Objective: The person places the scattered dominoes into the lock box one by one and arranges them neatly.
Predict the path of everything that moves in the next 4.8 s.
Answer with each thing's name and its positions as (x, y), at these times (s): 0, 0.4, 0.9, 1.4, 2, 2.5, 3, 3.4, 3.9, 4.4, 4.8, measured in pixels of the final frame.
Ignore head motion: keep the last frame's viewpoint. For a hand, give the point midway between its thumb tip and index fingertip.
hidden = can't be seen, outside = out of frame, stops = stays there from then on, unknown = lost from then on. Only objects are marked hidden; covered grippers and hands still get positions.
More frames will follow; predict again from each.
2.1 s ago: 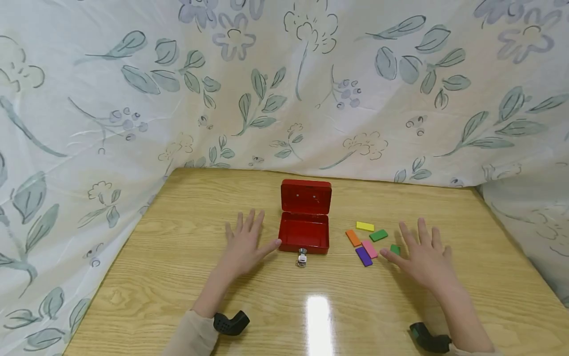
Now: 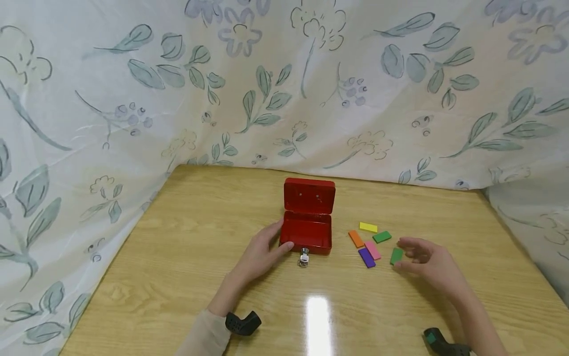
green domino: (397, 256) (397, 256) (397, 256) (397, 256) (397, 257) (397, 255) (397, 254) (397, 254) (394, 251) (384, 251) (374, 248)
right hand: (398, 252) (398, 253) (397, 253) (398, 254) (398, 255) (398, 253) (399, 252) (399, 252) (396, 249) (386, 248) (376, 248)

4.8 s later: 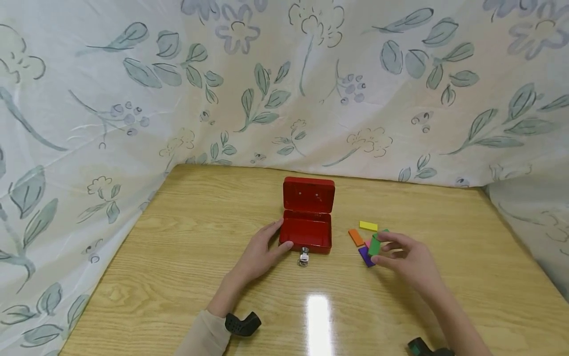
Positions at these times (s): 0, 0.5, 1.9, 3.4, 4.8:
green domino: (374, 246) (363, 241) (313, 234) (289, 231) (287, 232)
right hand: (376, 246) (365, 240) (315, 233) (290, 231) (289, 231)

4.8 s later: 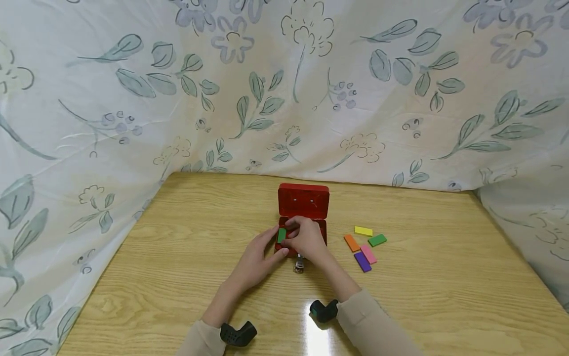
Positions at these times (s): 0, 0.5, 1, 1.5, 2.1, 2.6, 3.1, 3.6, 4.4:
right hand: (284, 236) (285, 235) (285, 235) (285, 234) (285, 233) (285, 233) (291, 229) (300, 231) (306, 233)

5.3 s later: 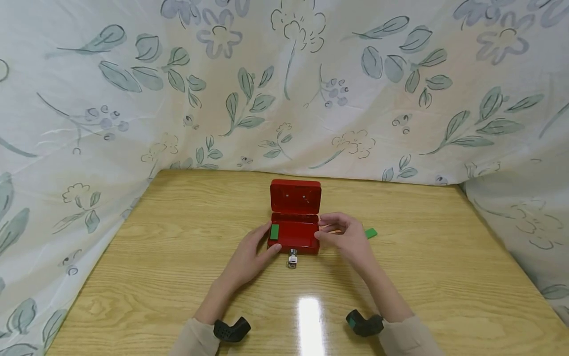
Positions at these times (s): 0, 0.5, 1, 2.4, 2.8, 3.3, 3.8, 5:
right hand: (320, 227) (349, 227) (364, 238) (363, 246) stops

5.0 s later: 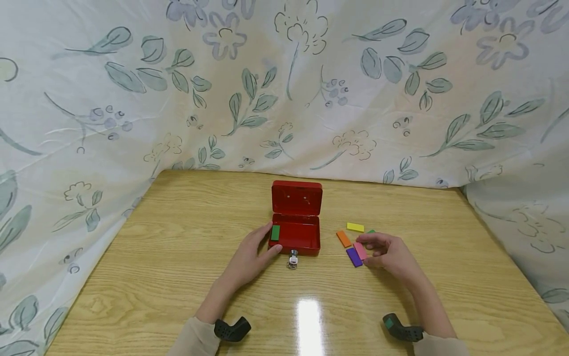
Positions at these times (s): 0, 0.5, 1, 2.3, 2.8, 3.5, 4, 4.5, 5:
pink domino: (360, 251) (360, 250) (360, 249) (360, 247) (360, 247) (353, 245) (342, 246) stops
right hand: (363, 251) (363, 250) (362, 250) (362, 247) (362, 246) (355, 245) (344, 247) stops

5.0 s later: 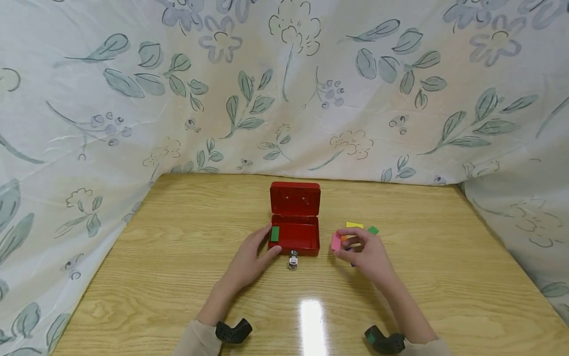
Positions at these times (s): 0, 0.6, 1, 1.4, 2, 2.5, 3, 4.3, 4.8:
pink domino: (336, 242) (331, 238) (318, 232) (311, 232) (302, 232) (296, 233) (294, 234) (290, 230) (287, 228)
right hand: (338, 244) (332, 240) (319, 234) (312, 234) (303, 234) (298, 234) (295, 234) (291, 231) (288, 228)

